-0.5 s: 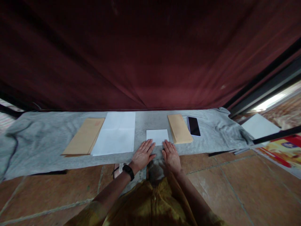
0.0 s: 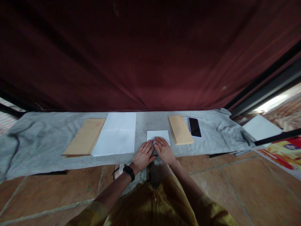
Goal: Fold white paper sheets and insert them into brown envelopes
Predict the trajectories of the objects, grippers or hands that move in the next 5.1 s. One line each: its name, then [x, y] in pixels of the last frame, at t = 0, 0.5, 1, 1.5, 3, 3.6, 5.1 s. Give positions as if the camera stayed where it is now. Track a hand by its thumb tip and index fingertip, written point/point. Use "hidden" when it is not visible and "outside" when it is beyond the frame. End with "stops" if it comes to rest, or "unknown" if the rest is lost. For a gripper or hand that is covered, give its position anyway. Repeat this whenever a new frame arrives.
brown envelope: [86, 136] [86, 136] [86, 136] [86, 136] [88, 137] [70, 135] [110, 144]
left hand: [155, 157]/[155, 146] [155, 157]/[155, 148] [156, 156]/[157, 146] [153, 156]/[153, 145] [84, 145]/[75, 141] [62, 141]/[57, 145] [124, 150]/[118, 152]
right hand: [155, 146]/[153, 140] [151, 140]/[149, 136] [159, 141]/[157, 135] [163, 142]/[160, 136] [163, 144]/[161, 137] [163, 144]/[161, 137] [132, 146]/[133, 145]

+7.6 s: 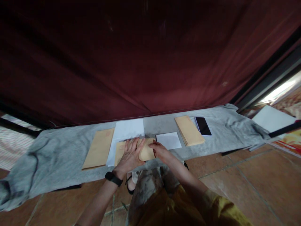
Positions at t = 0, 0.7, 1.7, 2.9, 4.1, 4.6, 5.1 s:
brown envelope: [135, 151] [133, 148] stops
left hand: [144, 161]/[144, 140] [140, 159]/[142, 137] [164, 159]/[163, 147] [158, 158]/[157, 143] [142, 159]/[142, 137] stops
right hand: [148, 145]/[148, 145] [167, 147]/[162, 142] [164, 147]/[163, 140] [170, 151]/[167, 145] [151, 148]/[148, 148] [148, 146]/[146, 146] unknown

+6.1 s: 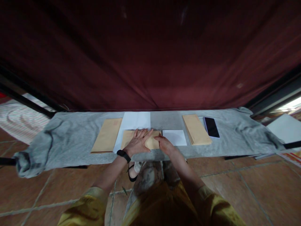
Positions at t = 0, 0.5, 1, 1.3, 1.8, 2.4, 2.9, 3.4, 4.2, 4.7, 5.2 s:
folded white paper: [174, 137] [174, 137] [173, 137] [172, 137] [174, 140] [174, 136] [172, 137] [171, 138] [168, 140] stops
left hand: [150, 151]/[152, 130] [149, 150]/[151, 129] [149, 150]/[151, 129] [149, 150]/[151, 129] [149, 150]/[151, 129] [148, 150]/[150, 128] [148, 151]/[150, 129] [148, 150]/[150, 129] [148, 151]/[153, 131] [153, 153]/[157, 138] [162, 159]/[164, 146]
right hand: [154, 139]/[153, 137] [168, 142]/[166, 140] [179, 140]/[184, 135] [181, 140]/[182, 136] [183, 142]/[181, 140] [182, 139]/[181, 137] [180, 140]/[178, 138] unknown

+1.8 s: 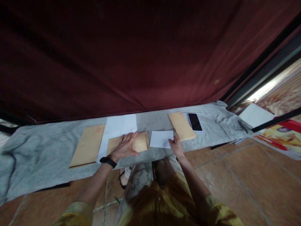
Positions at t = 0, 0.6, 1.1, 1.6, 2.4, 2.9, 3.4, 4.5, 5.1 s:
folded white paper: [162, 139] [161, 136] [159, 137] [158, 138] [156, 140] stops
left hand: [137, 154]/[137, 132] [136, 153]/[136, 131] [136, 154]/[136, 132] [136, 154]/[136, 132] [137, 155]/[140, 134] [142, 156]/[144, 140] [151, 160]/[152, 147] [152, 163]/[152, 148] [148, 161]/[147, 147]

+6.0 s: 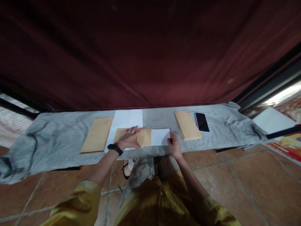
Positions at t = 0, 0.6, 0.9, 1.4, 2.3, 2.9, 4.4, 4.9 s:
brown envelope: [133, 137] [132, 137] [134, 136] [136, 137] [143, 138] [144, 138] [159, 124] [161, 125]
left hand: [139, 150]/[142, 129] [140, 149]/[143, 128] [143, 149]/[147, 126] [146, 150]/[150, 128] [149, 151]/[155, 129] [150, 150]/[156, 129] [159, 141]/[154, 134] [164, 143]/[160, 137]
right hand: [169, 139]/[169, 133] [167, 138]/[165, 136] [167, 139]/[165, 137] [166, 139]/[163, 140] [160, 142]/[159, 147] [161, 143]/[159, 144] unknown

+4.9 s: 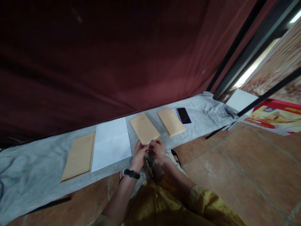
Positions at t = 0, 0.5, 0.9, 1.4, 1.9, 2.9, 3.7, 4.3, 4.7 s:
left hand: [150, 145]/[146, 141] [146, 145]/[144, 139] [144, 144]/[139, 137] [144, 144]/[139, 137] [144, 146]/[145, 140] [145, 144]/[146, 142] [144, 143]/[145, 142] [153, 153]/[154, 144] [153, 153]/[153, 143]

